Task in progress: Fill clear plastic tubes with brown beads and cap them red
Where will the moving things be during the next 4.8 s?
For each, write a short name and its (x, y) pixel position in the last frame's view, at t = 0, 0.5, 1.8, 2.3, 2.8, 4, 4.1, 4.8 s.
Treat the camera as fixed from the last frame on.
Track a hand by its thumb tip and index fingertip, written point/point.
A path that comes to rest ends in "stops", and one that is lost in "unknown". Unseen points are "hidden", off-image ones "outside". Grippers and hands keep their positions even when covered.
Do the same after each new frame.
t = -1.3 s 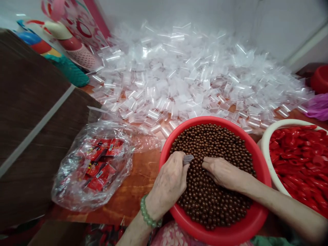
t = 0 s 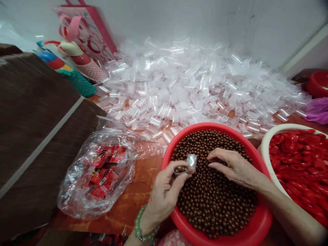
clear plastic tube: (181, 169) (203, 182) (199, 182) (197, 175) (200, 178) (205, 182) (201, 180) (193, 180)
red plastic flip cap: hidden hidden hidden hidden hidden (258, 164) (238, 167) (208, 180)
left hand: (185, 172)/(190, 166) (205, 189)/(212, 177) (205, 187)/(210, 180) (202, 180)/(204, 173) (205, 182)/(205, 174) (208, 185)/(212, 178) (206, 183)/(211, 177) (202, 182)/(201, 165)
right hand: (210, 163)/(208, 163) (225, 185)/(216, 183) (213, 192)/(203, 183) (240, 192)/(227, 163) (273, 161)/(272, 158) (267, 169)/(266, 162) (247, 172)/(245, 163) (215, 186)/(202, 168)

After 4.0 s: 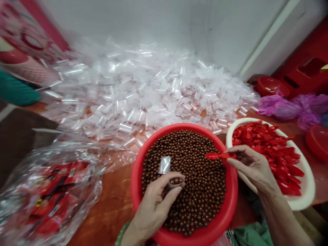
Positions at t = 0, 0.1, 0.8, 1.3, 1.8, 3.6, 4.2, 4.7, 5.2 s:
clear plastic tube: (175, 183) (171, 182) (163, 184) (163, 180) (167, 191) outside hidden hidden hidden
clear plastic tube: (165, 165) (165, 165) (165, 165) (165, 165) (165, 165) (165, 165) (167, 166) (169, 169) (172, 174)
clear plastic tube: hidden hidden hidden hidden (134, 161) (134, 161) (126, 165) (120, 168) (130, 183)
red plastic flip cap: (221, 156) (204, 162) (178, 180) (177, 178) (168, 182) outside hidden hidden hidden
left hand: (178, 185)/(182, 178) (176, 184)/(181, 177) (173, 183)/(171, 167) (172, 182)/(174, 169) (177, 194)/(182, 194) outside (141, 164)/(147, 155) (127, 172)/(123, 162) (140, 194)/(135, 170)
right hand: (226, 160)/(227, 153) (211, 165)/(211, 157) (185, 185)/(170, 170) (182, 180)/(179, 178) (170, 185)/(167, 184) (172, 197)/(160, 179) (182, 171)/(162, 168) (191, 167)/(186, 168) (168, 190)/(164, 192)

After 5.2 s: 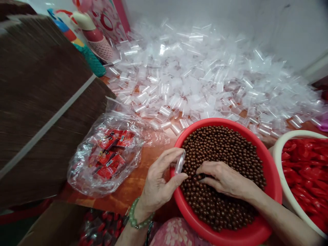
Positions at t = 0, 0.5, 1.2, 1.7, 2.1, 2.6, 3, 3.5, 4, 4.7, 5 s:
clear plastic tube: (211, 166) (217, 173) (210, 174) (207, 165) (195, 156) (198, 162) (200, 163) (200, 163) (194, 165) (193, 166) (195, 168)
clear plastic tube: (180, 162) (198, 167) (211, 162) (213, 158) (215, 156) (217, 154) (218, 161) stops
red plastic flip cap: hidden hidden hidden hidden hidden hidden hidden hidden (220, 165) (212, 164) (212, 168)
left hand: (185, 175)/(183, 152) (198, 173)/(202, 156) (216, 175)/(224, 166) (206, 164)/(210, 159) (202, 160)/(198, 153) (209, 165)/(204, 158) (208, 161)/(203, 157) (209, 164)/(205, 160) (210, 165)/(203, 163) (212, 169)/(207, 170) (213, 173)/(206, 176)
right hand: (202, 179)/(197, 180) (214, 177)/(208, 173) (216, 179)/(218, 176) (216, 182)/(217, 162) (212, 167)/(199, 164) (215, 162)/(213, 154) (309, 171)/(301, 170) (322, 182)/(322, 187) (233, 172)/(228, 155) (219, 170)/(213, 162) (212, 177)/(209, 164)

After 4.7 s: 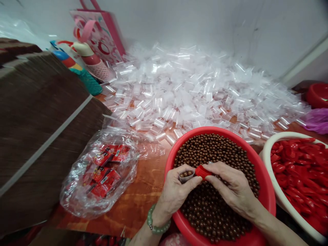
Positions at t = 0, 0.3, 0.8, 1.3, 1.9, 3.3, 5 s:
clear plastic tube: (186, 176) (187, 178) (190, 180) (189, 180) (193, 185) (190, 183) (202, 197)
red plastic flip cap: (203, 172) (204, 177) (205, 181) (206, 176) (198, 178) (192, 177) (199, 186)
left hand: (203, 178)/(200, 179) (205, 181)/(199, 185) (206, 180)/(202, 187) (206, 181)/(203, 190) (209, 188)/(204, 194) unknown
right hand: (210, 178)/(203, 170) (204, 186)/(201, 172) (207, 188)/(200, 178) (208, 181)/(208, 173) (201, 180)/(194, 175) (193, 206)/(187, 171) (198, 203)/(194, 179)

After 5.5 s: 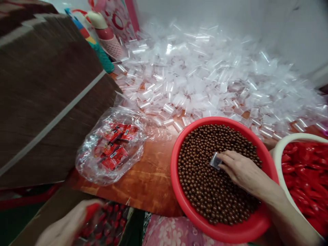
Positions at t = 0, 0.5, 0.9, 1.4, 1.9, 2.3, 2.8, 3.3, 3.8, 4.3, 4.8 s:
clear plastic tube: (156, 194) (97, 210) hidden hidden hidden hidden hidden hidden hidden hidden hidden
clear plastic tube: (216, 161) (215, 163) (215, 167) (213, 166) (209, 165) (208, 161) (205, 162) (203, 155) (210, 160) (219, 170) (213, 168)
right hand: (222, 163)/(214, 158) (218, 167)/(211, 159) (221, 170)/(216, 168) (206, 174)/(198, 169) (205, 176)/(197, 161) (207, 170)/(201, 158) (207, 170)/(211, 165) (213, 172)/(208, 154) (254, 174)/(245, 157) (282, 173)/(283, 173) (299, 180)/(289, 175)

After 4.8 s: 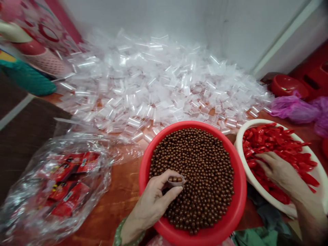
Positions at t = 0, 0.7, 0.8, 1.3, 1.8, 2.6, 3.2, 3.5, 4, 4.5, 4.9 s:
clear plastic tube: (175, 182) (172, 183) (170, 184) (173, 180) (171, 183) (171, 183) (165, 189) (165, 189) (172, 188) (169, 185) (168, 186)
red plastic flip cap: hidden (182, 184) (180, 187) (191, 157) (174, 173) (181, 171) (176, 184) (174, 188) (176, 182) (174, 180) (172, 178)
left hand: (182, 186)/(184, 184) (181, 187)/(183, 185) (182, 188)/(181, 188) (181, 183)/(183, 182) (181, 186)/(187, 184) (181, 186)/(189, 177) (171, 198)/(178, 196) (168, 195)/(177, 193) (180, 189)/(184, 190) (181, 187)/(180, 186) (182, 190)/(188, 177)
right hand: (259, 161)/(252, 159) (188, 179)/(178, 174) (187, 182)/(177, 176) (194, 165)/(190, 151) (184, 179)/(177, 172) (180, 178)/(178, 173) (179, 189)/(170, 188) (179, 196)/(164, 190) (177, 189)/(166, 165) (178, 185)/(162, 176) (173, 179)/(164, 178)

